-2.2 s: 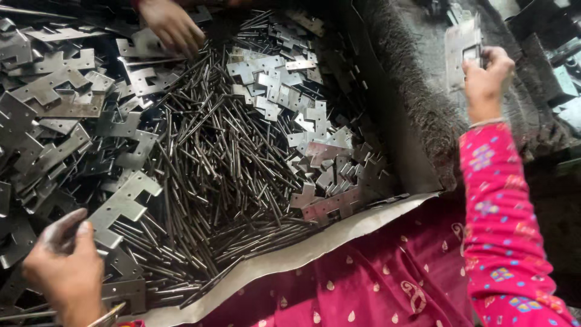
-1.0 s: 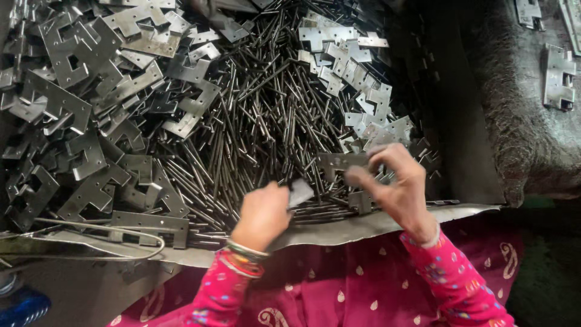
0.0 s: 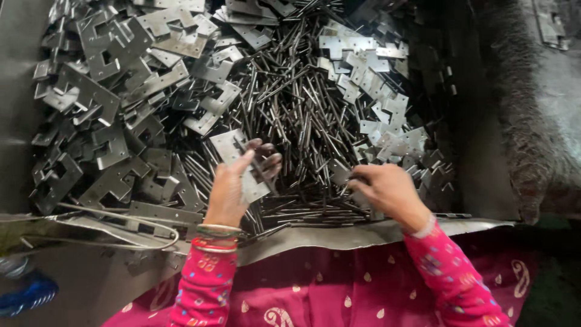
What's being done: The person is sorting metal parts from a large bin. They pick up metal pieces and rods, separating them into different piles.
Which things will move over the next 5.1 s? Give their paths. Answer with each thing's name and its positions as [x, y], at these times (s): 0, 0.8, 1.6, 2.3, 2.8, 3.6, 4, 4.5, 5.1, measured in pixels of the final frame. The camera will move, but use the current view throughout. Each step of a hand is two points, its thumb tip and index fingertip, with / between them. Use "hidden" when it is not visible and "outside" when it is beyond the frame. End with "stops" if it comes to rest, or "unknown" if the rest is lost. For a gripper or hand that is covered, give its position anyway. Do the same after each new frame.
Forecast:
notched steel hinge leaf: [240, 165] [302, 179] [460, 108] [576, 82] [576, 82] [576, 82] hidden hidden hidden
tabbed steel hinge leaf: [345, 175] [308, 193] [461, 114] [576, 85] [576, 85] [576, 85] hidden hidden hidden
notched steel hinge leaf: [213, 107] [213, 107] [214, 107] [252, 173] [300, 195] [315, 207] [323, 205] [322, 202] [322, 199]
tabbed steel hinge leaf: hidden hidden [407, 139] [400, 144] [437, 138] [363, 167] [361, 169] [363, 168] [366, 162]
left hand: [248, 151]/[259, 143] [299, 161]/[324, 163] [191, 114]/[190, 109] [245, 210]/[259, 174] [297, 212]/[290, 200] [293, 219]/[298, 206] [301, 211]/[307, 203] [307, 211]/[306, 202] [308, 214]/[306, 200]
right hand: [347, 181]/[354, 173] [321, 205]/[320, 180] [479, 138]/[475, 137] [410, 149]/[418, 134] [454, 136]/[450, 135] [367, 183]/[371, 173] [363, 184]/[367, 175] [362, 182]/[367, 174] [367, 174]/[372, 165]

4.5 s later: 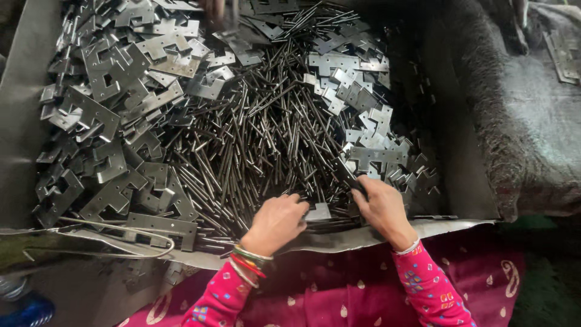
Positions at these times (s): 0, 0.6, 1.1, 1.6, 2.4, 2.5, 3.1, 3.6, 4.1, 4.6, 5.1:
notched steel hinge leaf: [315, 213] [312, 210] [219, 176] [258, 191] [298, 189] [303, 184] [549, 87] [525, 92] [525, 92] [525, 92] hidden
tabbed steel hinge leaf: [352, 178] [354, 172] [327, 164] [264, 196] [299, 192] [304, 187] [548, 90] [525, 94] [525, 94] [525, 94] hidden
notched steel hinge leaf: hidden hidden hidden hidden hidden hidden [234, 195] [236, 193] [234, 189] [237, 210] [224, 194]
tabbed steel hinge leaf: hidden hidden hidden hidden hidden hidden [382, 158] [367, 152] [379, 164] [390, 122] [320, 150]
left hand: [301, 223]/[301, 213] [302, 225]/[300, 211] [237, 166]/[249, 156] [256, 169]/[278, 163] [174, 188]/[154, 183] [183, 191]/[160, 187] [223, 184]/[202, 181] [233, 222]/[215, 190] [230, 201]/[222, 185] [233, 202]/[226, 198] [166, 179]/[160, 141]
right hand: [353, 192]/[358, 184] [357, 183]/[362, 175] [336, 178]/[337, 169] [299, 202]/[303, 188] [312, 197]/[309, 184] [316, 192]/[313, 182] [551, 89]/[565, 83] [370, 163]/[378, 144] [380, 160]/[377, 152] [377, 133]/[381, 131] [316, 160]/[318, 147]

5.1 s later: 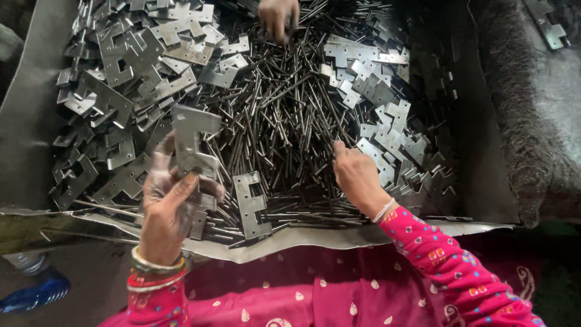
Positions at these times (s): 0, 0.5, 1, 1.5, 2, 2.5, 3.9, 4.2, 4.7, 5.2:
notched steel hinge leaf: [251, 205] [251, 205] [251, 205] [251, 205] [251, 205] [251, 205] [271, 176] [204, 159] [285, 166] [197, 152]
notched steel hinge leaf: [195, 154] [259, 172] [293, 156] [304, 155] [279, 179] [299, 191] outside stops
tabbed steel hinge leaf: [340, 150] [393, 122] [351, 181] [355, 184] [361, 173] [306, 196] outside stops
tabbed steel hinge leaf: hidden hidden hidden hidden hidden hidden hidden [371, 144] [367, 149] [351, 175]
left hand: [188, 176]/[183, 136] [266, 175]/[272, 158] [284, 162]/[280, 158] [296, 167]/[288, 159] [289, 172]/[301, 165] [294, 174]/[317, 167] [252, 175]/[261, 164] [195, 168]/[194, 149] [281, 187]/[270, 179] [216, 148]/[219, 150]
right hand: [335, 159]/[338, 146] [397, 140]/[393, 137] [351, 196]/[357, 189] [350, 192]/[357, 187] [365, 174]/[364, 168] [328, 200]/[328, 183] [520, 118]/[537, 109] [364, 156]/[379, 142] [355, 156]/[367, 146] [355, 173]/[369, 156]

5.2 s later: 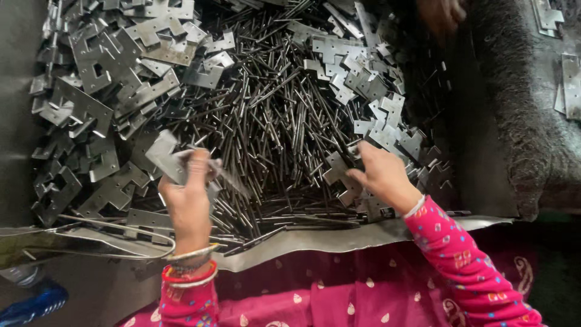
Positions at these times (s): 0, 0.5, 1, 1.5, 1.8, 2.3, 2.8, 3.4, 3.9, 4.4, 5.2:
notched steel hinge leaf: [177, 163] [273, 186] [285, 191] [310, 198] [322, 187] [579, 74] [543, 79] hidden hidden hidden hidden
tabbed steel hinge leaf: [343, 174] [348, 167] [293, 198] [312, 199] [321, 190] [578, 77] [543, 80] hidden hidden hidden hidden
notched steel hinge leaf: [177, 185] [177, 185] [177, 185] [184, 176] [187, 171] [187, 162] [243, 166] [310, 189] [291, 182] [273, 180] [286, 185]
tabbed steel hinge leaf: hidden hidden hidden hidden hidden hidden [359, 146] [363, 165] [348, 172] [321, 166] [291, 190]
thin steel rod: [229, 179] [282, 187] hidden hidden hidden hidden hidden hidden hidden hidden hidden
left hand: [200, 154]/[204, 156] [276, 170]/[288, 165] [279, 170]/[300, 162] [206, 175]/[163, 171] [197, 176]/[181, 166] [171, 157]/[169, 149] [242, 183]/[251, 162] [307, 205]/[296, 195] [292, 198]/[282, 190] [276, 168]/[287, 160] [286, 167]/[304, 167]
right hand: [347, 172]/[361, 153] [350, 168]/[351, 164] [322, 196]/[321, 184] [327, 201]/[325, 187] [334, 193]/[329, 182] outside [367, 147]/[375, 130] [367, 153]/[369, 139] [347, 180]/[352, 150] [322, 172]/[323, 157] [312, 197]/[305, 181]

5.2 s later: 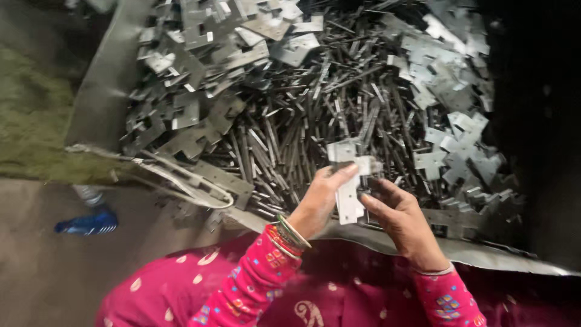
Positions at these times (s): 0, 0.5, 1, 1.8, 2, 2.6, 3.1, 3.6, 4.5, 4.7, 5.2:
notched steel hinge leaf: [347, 180] [348, 185] outside outside outside hidden hidden hidden hidden hidden hidden
tabbed steel hinge leaf: [350, 186] [348, 188] outside outside outside hidden hidden hidden hidden hidden hidden
notched steel hinge leaf: [222, 182] [224, 170] [226, 159] [271, 157] [340, 184] [358, 198] [318, 182] [319, 178] outside outside outside
tabbed steel hinge leaf: hidden hidden hidden hidden [449, 161] [481, 151] [371, 164] [327, 187] outside outside outside
notched steel hinge leaf: [225, 111] [225, 111] [225, 111] [225, 111] [225, 111] [225, 111] [225, 111] [225, 111] [225, 111] [250, 109] [326, 165]
left hand: [351, 162]/[367, 166] [239, 193]/[238, 174] [253, 158]/[251, 144] [288, 180]/[288, 175] [331, 197]/[327, 187] [338, 206]/[342, 198] [311, 158]/[329, 164] [309, 157]/[335, 158] [240, 134]/[224, 124] [251, 131]/[228, 108] [319, 151]/[325, 145]
right hand: [367, 198]/[363, 181] [365, 198]/[360, 185] outside [429, 178]/[439, 151] [418, 178]/[435, 150] [470, 166]/[473, 153] [380, 201]/[385, 181] [348, 213]/[360, 185] outside outside [497, 136]/[518, 128]

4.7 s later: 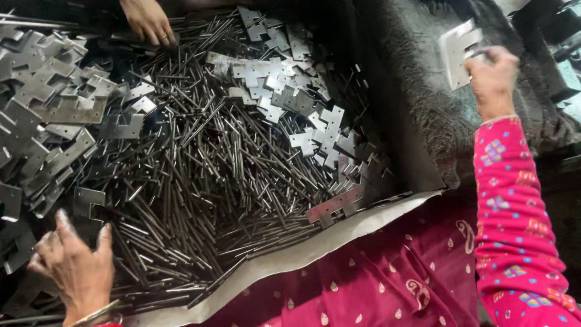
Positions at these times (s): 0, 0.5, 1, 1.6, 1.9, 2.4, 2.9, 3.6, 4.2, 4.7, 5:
notched steel hinge leaf: [461, 55] [443, 72] [443, 72] hidden hidden hidden hidden hidden hidden hidden hidden
tabbed steel hinge leaf: [461, 57] [443, 74] [443, 74] hidden hidden hidden hidden hidden hidden hidden hidden
notched steel hinge leaf: [86, 213] [177, 241] [108, 241] [213, 233] [121, 243] [178, 246] [203, 252] [407, 77] [431, 67] [431, 67] hidden
tabbed steel hinge leaf: hidden hidden [296, 161] [273, 184] [262, 179] [188, 254] [199, 259] [407, 80] [432, 69] [432, 69] hidden
notched steel hinge leaf: hidden hidden hidden [25, 291] [25, 291] [25, 291] [25, 291] [31, 272] [130, 240] [205, 222] [242, 235]
tabbed steel hinge leaf: hidden hidden hidden hidden hidden hidden hidden hidden [348, 114] [302, 136] [293, 137]
left hand: [106, 231]/[58, 224] [170, 227]/[178, 215] [101, 230]/[127, 206] [206, 240]/[206, 225] [125, 223]/[148, 218] [157, 222]/[193, 206] [175, 224]/[172, 218] [67, 264]/[45, 267] [109, 221]/[146, 218] [205, 233]/[194, 227] [225, 243]/[232, 232]
right hand: [466, 61]/[470, 49] [326, 125]/[336, 112] [302, 159]/[302, 153] [300, 191]/[296, 176] [301, 184]/[298, 174] [224, 269]/[223, 241] [235, 244]/[227, 226] [427, 86]/[432, 76] [343, 120]/[349, 109] [302, 121]/[311, 121] [309, 142]/[295, 136]

